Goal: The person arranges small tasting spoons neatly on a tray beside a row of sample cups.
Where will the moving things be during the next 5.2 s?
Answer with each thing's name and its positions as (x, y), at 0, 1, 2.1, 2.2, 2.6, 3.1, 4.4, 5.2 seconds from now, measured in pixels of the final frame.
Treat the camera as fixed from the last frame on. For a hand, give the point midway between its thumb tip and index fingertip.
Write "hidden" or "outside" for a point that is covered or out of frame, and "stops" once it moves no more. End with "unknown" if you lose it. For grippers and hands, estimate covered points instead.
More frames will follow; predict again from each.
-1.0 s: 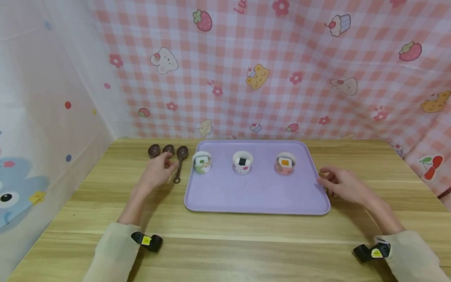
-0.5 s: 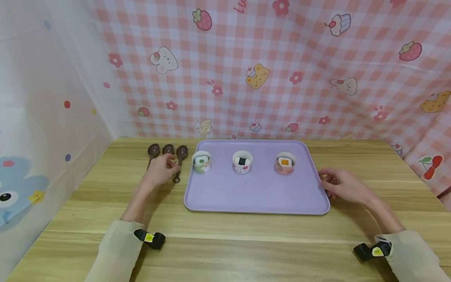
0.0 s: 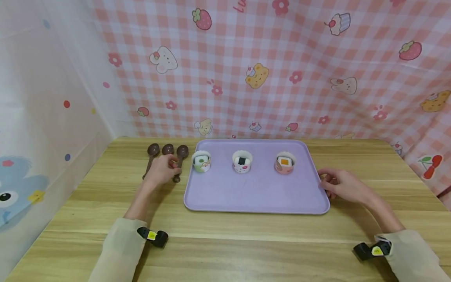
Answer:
brown plastic spoon: (180, 161) (179, 160) (178, 151) (178, 150) (181, 147) (187, 144) (207, 150) (214, 154)
left hand: (180, 164) (180, 164) (179, 155) (180, 154) (182, 152) (188, 151) (206, 156) (214, 160)

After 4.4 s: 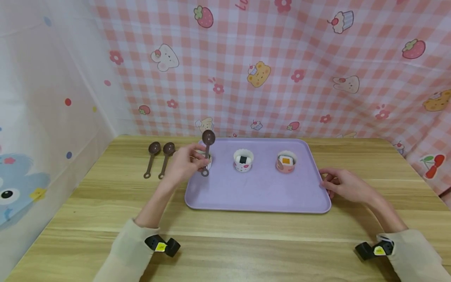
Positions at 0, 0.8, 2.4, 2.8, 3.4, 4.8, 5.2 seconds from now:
brown plastic spoon: (208, 149) (215, 153) (224, 162) (224, 162) (223, 163) stops
left hand: (207, 155) (215, 159) (224, 166) (224, 166) (223, 167) (221, 166) (221, 163)

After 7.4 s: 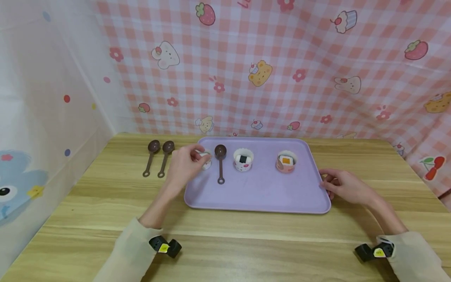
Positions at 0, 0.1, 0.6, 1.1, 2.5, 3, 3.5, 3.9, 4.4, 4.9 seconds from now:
left hand: (207, 154) (204, 154) (197, 153) (189, 154) (169, 151) (165, 155) (165, 157) stops

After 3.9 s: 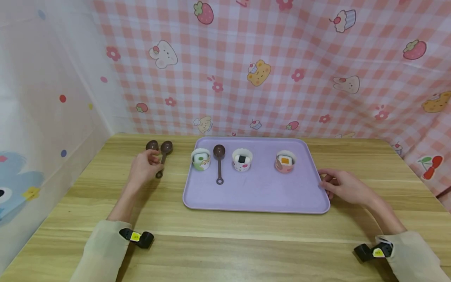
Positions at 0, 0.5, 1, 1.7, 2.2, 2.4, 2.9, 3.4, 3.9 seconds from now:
brown plastic spoon: (164, 157) (164, 157) (162, 158) (162, 157) (164, 154) (165, 153) (170, 150) (173, 147) (179, 145)
left hand: (163, 159) (163, 160) (164, 161) (163, 161) (164, 159) (166, 158) (170, 155) (173, 153) (179, 151)

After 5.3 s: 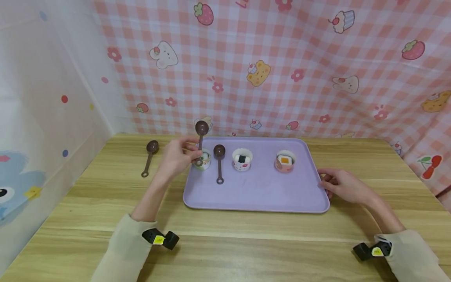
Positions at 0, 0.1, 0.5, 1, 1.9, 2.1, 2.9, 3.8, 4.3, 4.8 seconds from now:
brown plastic spoon: (201, 139) (203, 139) (208, 137) (218, 136) (230, 136) (233, 136) (242, 139) (253, 143) (256, 147) (261, 151)
left hand: (200, 148) (202, 147) (208, 145) (217, 144) (229, 144) (232, 144) (240, 146) (251, 151) (255, 154) (259, 157)

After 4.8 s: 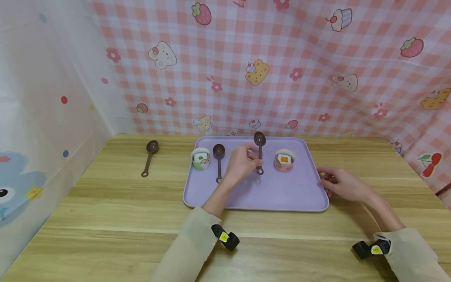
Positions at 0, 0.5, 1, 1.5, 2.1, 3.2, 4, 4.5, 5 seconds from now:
brown plastic spoon: (260, 150) (263, 152) (265, 155) (267, 158) stops
left hand: (258, 156) (262, 158) (264, 160) (266, 162) (264, 165) (264, 169) (264, 167) (265, 162) (265, 161)

